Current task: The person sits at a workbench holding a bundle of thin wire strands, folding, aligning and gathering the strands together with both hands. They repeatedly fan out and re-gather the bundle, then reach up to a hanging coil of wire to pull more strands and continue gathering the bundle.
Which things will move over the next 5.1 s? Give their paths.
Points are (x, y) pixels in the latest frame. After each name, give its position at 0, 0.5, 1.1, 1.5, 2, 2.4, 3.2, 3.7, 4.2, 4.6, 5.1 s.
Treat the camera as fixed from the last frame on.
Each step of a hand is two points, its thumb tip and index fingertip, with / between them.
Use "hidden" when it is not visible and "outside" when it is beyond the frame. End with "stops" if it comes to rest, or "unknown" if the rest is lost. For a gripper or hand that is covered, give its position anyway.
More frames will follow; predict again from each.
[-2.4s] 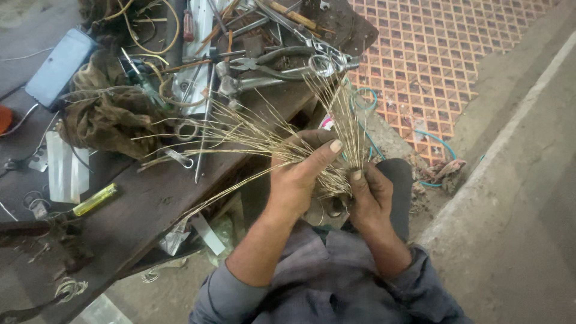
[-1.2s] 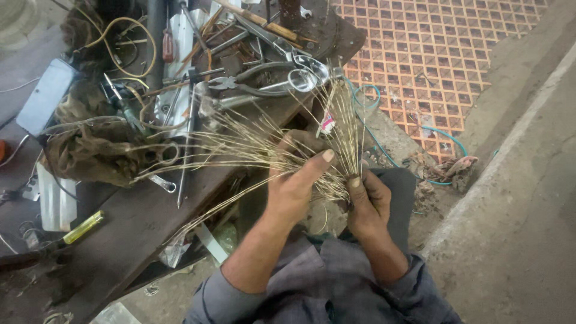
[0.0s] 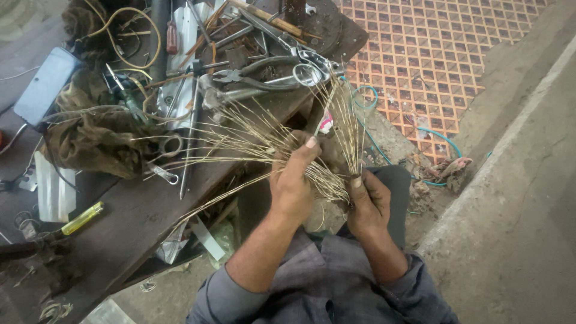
bundle of thin wire strands: (297, 157) (298, 155) (301, 151) (303, 152) (303, 150) (305, 147) stops
left hand: (312, 148)/(317, 147) (330, 144)/(329, 138) (336, 143)/(334, 132) (335, 133)/(335, 122) (329, 132)/(333, 129) (336, 131)/(334, 131) (344, 135)/(340, 133) (345, 136)/(340, 129) (341, 135)/(338, 131) (335, 131)/(330, 125) (339, 137)/(337, 127)
right hand: (357, 178)/(342, 176) (358, 177)/(342, 171) (364, 174)/(349, 167) (365, 177)/(349, 169) (368, 172)/(353, 177) (370, 168)/(352, 166) (368, 162)/(352, 163) (365, 163)/(350, 161) (368, 161)/(355, 164) (370, 159)/(357, 153) (368, 163)/(359, 175)

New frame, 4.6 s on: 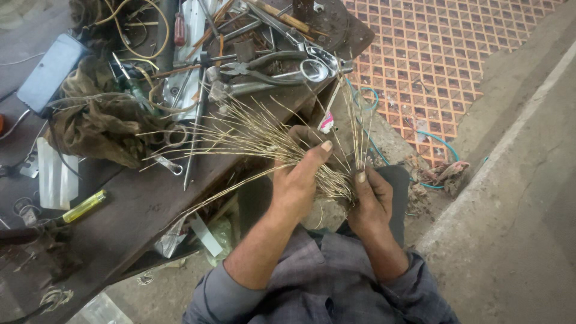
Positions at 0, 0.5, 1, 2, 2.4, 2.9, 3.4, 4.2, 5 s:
bundle of thin wire strands: (297, 154) (297, 154) (297, 152) (299, 149) (300, 147) stops
left hand: (326, 146)/(322, 140) (330, 152)/(329, 141) (340, 152)/(337, 143) (340, 150)/(337, 141) (331, 152)/(329, 141) (344, 152)/(339, 139) (341, 147)/(336, 141) (341, 153)/(338, 142) (337, 151)/(332, 136)
right hand: (361, 174)/(348, 166) (359, 177)/(349, 188) (354, 177)/(340, 178) (355, 175)/(342, 169) (356, 174)/(341, 169) (356, 173)/(344, 172) (356, 171)/(343, 170) (352, 172)/(340, 174) (355, 168)/(341, 168)

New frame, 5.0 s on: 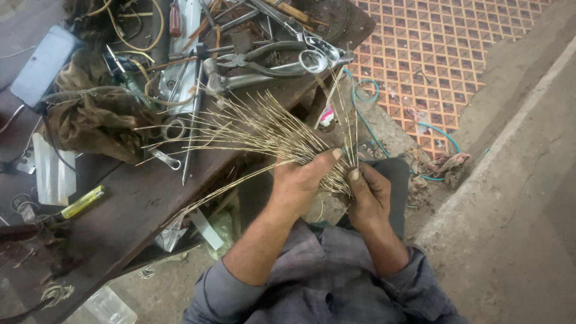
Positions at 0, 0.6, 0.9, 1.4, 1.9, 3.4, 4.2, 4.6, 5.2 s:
bundle of thin wire strands: (300, 146) (298, 145) (298, 145) (298, 146) (298, 146) (298, 151) (285, 150) (255, 142) (281, 137)
left hand: (335, 154)/(330, 139) (337, 150)/(332, 141) (334, 153)/(329, 140) (334, 156)/(328, 145) (338, 152)/(331, 139) (346, 166)/(339, 140) (313, 138)/(330, 143) (242, 104)/(273, 118) (317, 163)/(328, 156)
right hand: (354, 171)/(340, 170) (353, 171)/(340, 173) (353, 172)/(341, 178) (352, 175)/(340, 181) (351, 174)/(337, 177) (349, 175)/(335, 170) (333, 179)/(337, 174) (338, 188)/(343, 174) (334, 176)/(335, 168)

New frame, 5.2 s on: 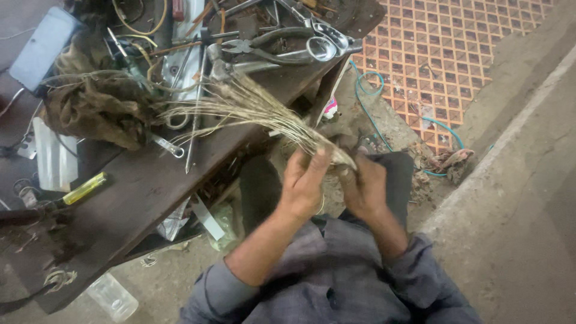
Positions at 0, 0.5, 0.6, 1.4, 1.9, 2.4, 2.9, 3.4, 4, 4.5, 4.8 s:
bundle of thin wire strands: (288, 126) (327, 122) (344, 126) (345, 140) (334, 137) (326, 142) (321, 144) (316, 144) (319, 145) (311, 144) (303, 142)
left hand: (324, 152)/(335, 146) (326, 165)/(329, 173) (331, 178)/(329, 188) (318, 181)/(318, 194) (327, 178)/(329, 175) (325, 183)/(328, 173) (325, 186)/(327, 171) (322, 184)/(324, 168) (322, 189)/(324, 174) (318, 184)/(320, 173) (314, 181)/(314, 165)
right hand: (341, 166)/(341, 158) (341, 161)/(327, 136) (344, 143)/(330, 118) (551, 86)/(520, 73) (358, 158)/(351, 154) (359, 160)/(356, 159) (355, 168)/(353, 160) (345, 170)/(345, 169) (363, 163)/(364, 160) (373, 161)/(373, 151) (370, 168)/(369, 156)

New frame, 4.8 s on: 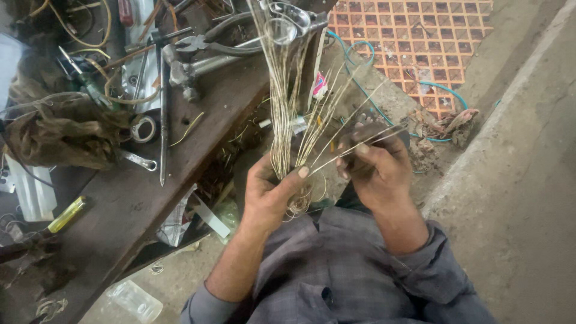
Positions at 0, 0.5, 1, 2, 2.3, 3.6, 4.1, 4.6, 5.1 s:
bundle of thin wire strands: (285, 131) (283, 129) (289, 130) (299, 131) stops
left hand: (304, 172)/(302, 154) (302, 170)/(299, 154) (306, 173)/(304, 161) (308, 175)/(310, 164) (305, 173)/(307, 160) (310, 174)/(310, 159) stops
right hand: (363, 149)/(360, 136) (355, 144)/(354, 135) (351, 140)/(349, 133) (334, 151)/(331, 148) (335, 151)/(332, 146) (329, 157)/(331, 144) (328, 159)/(327, 147) (339, 147)/(338, 136) (347, 152)/(344, 136)

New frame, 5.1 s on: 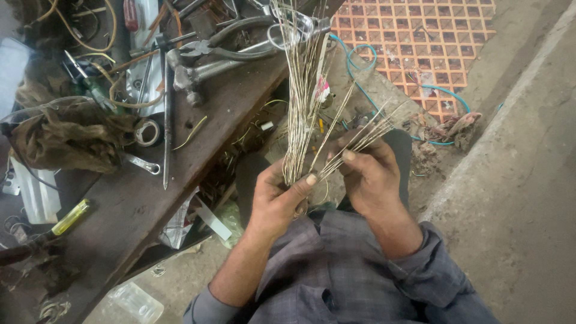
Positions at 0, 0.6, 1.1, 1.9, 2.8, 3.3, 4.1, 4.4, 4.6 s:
bundle of thin wire strands: (299, 132) (305, 136) (300, 134) (311, 136) (306, 137) (300, 135) (296, 133) (298, 134) (302, 135)
right hand: (350, 156)/(347, 140) (346, 145)/(343, 135) (348, 149)/(350, 137) (337, 152)/(335, 144) (337, 156)/(337, 152) (331, 165)/(334, 149) (333, 162)/(333, 149) (334, 163)/(336, 146) (327, 163)/(328, 155)

